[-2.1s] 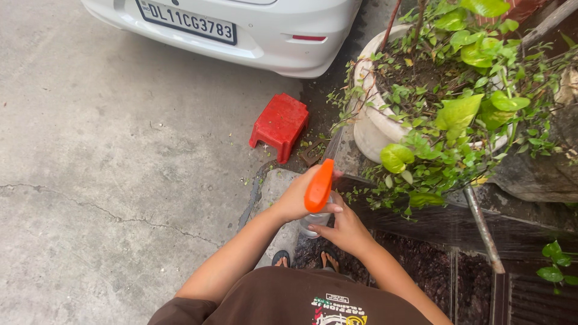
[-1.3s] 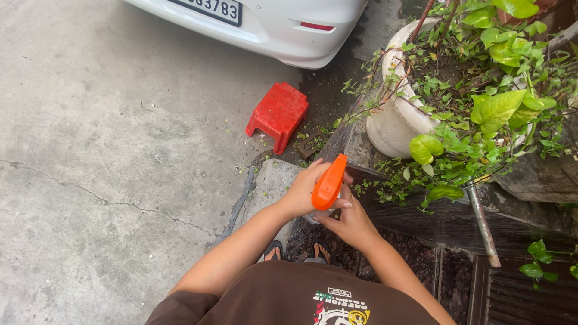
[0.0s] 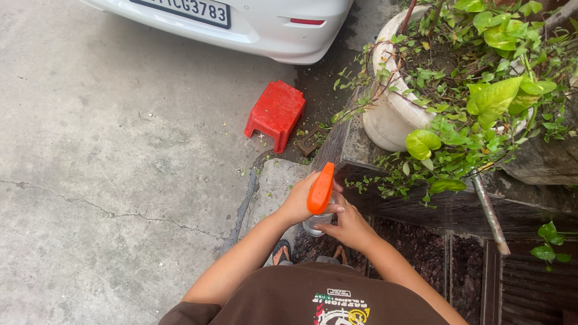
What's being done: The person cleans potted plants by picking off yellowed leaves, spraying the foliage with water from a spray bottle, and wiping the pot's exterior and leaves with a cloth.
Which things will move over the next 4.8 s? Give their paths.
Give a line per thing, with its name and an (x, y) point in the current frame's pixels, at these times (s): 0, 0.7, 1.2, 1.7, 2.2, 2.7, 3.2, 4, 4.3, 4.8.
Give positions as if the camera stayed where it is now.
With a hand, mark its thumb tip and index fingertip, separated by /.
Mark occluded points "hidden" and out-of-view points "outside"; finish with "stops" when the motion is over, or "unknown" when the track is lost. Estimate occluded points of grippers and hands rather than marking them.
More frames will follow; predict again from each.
clear spray bottle with orange head: (318, 205) (367, 240) (419, 275) (490, 304) (533, 306) (527, 186) (510, 142) (524, 155) hidden hidden
left hand: (342, 212)/(335, 188) (381, 238)/(366, 207) (427, 271)/(412, 243) (485, 299)/(469, 266) (523, 305)/(519, 249) (468, 222)/(458, 182) (448, 219)/(446, 186) outside outside outside
right hand: (315, 228)/(328, 185) (350, 253)/(359, 207) (387, 279)/(397, 233) (438, 302)/(450, 257) (457, 291)/(481, 254) (477, 191)/(513, 171) (461, 160)/(496, 139) outside outside outside

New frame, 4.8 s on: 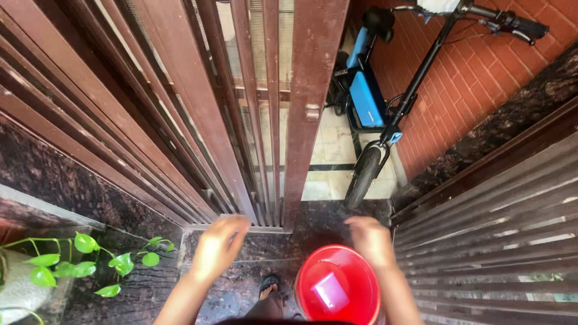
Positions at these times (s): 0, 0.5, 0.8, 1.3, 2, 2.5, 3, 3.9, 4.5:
left hand: (243, 233)/(245, 224) (268, 179)/(277, 165) (285, 189)/(298, 177) (327, 202)/(337, 191) (354, 153)/(354, 146) (340, 144)/(337, 139) (308, 103)/(308, 100) (257, 44)/(255, 41) (250, 117)/(240, 119)
right hand: (354, 229)/(351, 220) (426, 253)/(437, 235) (401, 240)/(410, 218) (357, 144)/(357, 121) (419, 115)/(412, 102) (410, 103)/(402, 99) (355, 74)/(344, 72) (262, 26)/(253, 28) (240, 101)/(237, 109)

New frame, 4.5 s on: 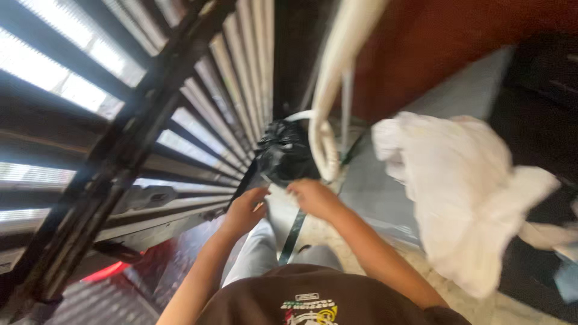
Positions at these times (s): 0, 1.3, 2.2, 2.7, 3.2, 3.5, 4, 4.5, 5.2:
blue and white cloth: hidden hidden (257, 257) outside outside outside outside outside outside
left hand: (263, 205)/(267, 191) (262, 217)/(263, 207) (238, 269)/(229, 264) outside outside outside outside outside outside
right hand: (300, 201)/(290, 194) (290, 139)/(292, 137) (274, 220)/(261, 212) outside/(21, 322) outside outside outside outside outside

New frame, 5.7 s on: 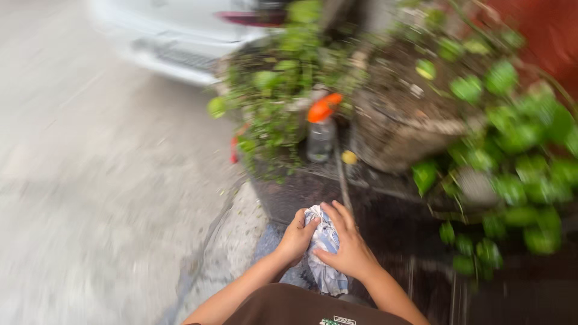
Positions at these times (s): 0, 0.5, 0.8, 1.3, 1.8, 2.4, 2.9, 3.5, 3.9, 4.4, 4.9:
blue and white cloth: (324, 244) outside outside outside outside outside outside outside outside outside outside
left hand: (318, 222)/(318, 214) outside outside outside outside outside outside outside outside outside outside
right hand: (318, 255)/(330, 209) outside outside outside outside outside outside outside outside outside outside

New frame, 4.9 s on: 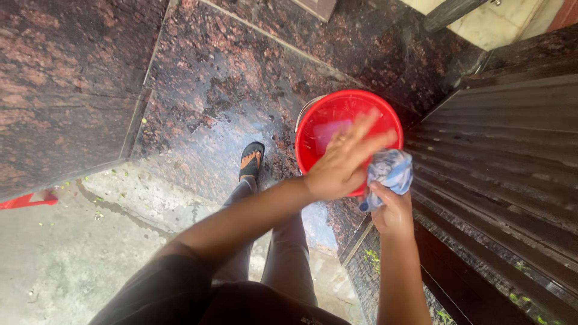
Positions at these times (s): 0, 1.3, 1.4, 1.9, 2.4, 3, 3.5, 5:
blue and white cloth: (388, 174) (295, 166) (255, 166) outside outside outside outside outside
left hand: (365, 165)/(389, 137) (291, 180)/(286, 144) (259, 178)/(247, 138) outside outside outside outside outside
right hand: (367, 188)/(379, 163) (309, 175)/(315, 160) (273, 175)/(277, 158) outside outside outside outside outside

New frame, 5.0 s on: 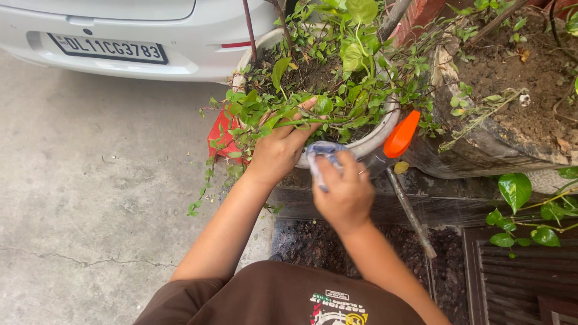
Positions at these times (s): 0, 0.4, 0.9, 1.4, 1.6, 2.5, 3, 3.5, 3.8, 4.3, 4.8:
blue and white cloth: (323, 161) (318, 162) (302, 159) (304, 163) (304, 166) (304, 160) (356, 147) (345, 161) (380, 136) (337, 173) (325, 171)
trailing leafy green vines: (275, 113) (276, 106) (271, 111) (263, 108) (262, 105) (263, 107) (261, 109) (265, 113) (264, 115) (258, 120) (257, 109)
left hand: (302, 134)/(321, 119) (299, 128)/(315, 116) (293, 126)/(309, 115) (269, 120)/(300, 108) (263, 116)/(296, 106) (275, 113)/(303, 103) (287, 119)/(306, 105) (295, 131)/(312, 108) (298, 133)/(314, 109) (295, 138)/(313, 115) (299, 128)/(320, 109)
right hand: (328, 171)/(333, 156) (315, 181)/(319, 163) (300, 174)/(300, 162) (301, 179)/(296, 170) (298, 178)/(297, 170) (306, 172)/(310, 163) (351, 148)/(361, 143) (344, 157)/(356, 153) (367, 139)/(379, 138) (334, 169)/(346, 169) (313, 167)/(339, 159)

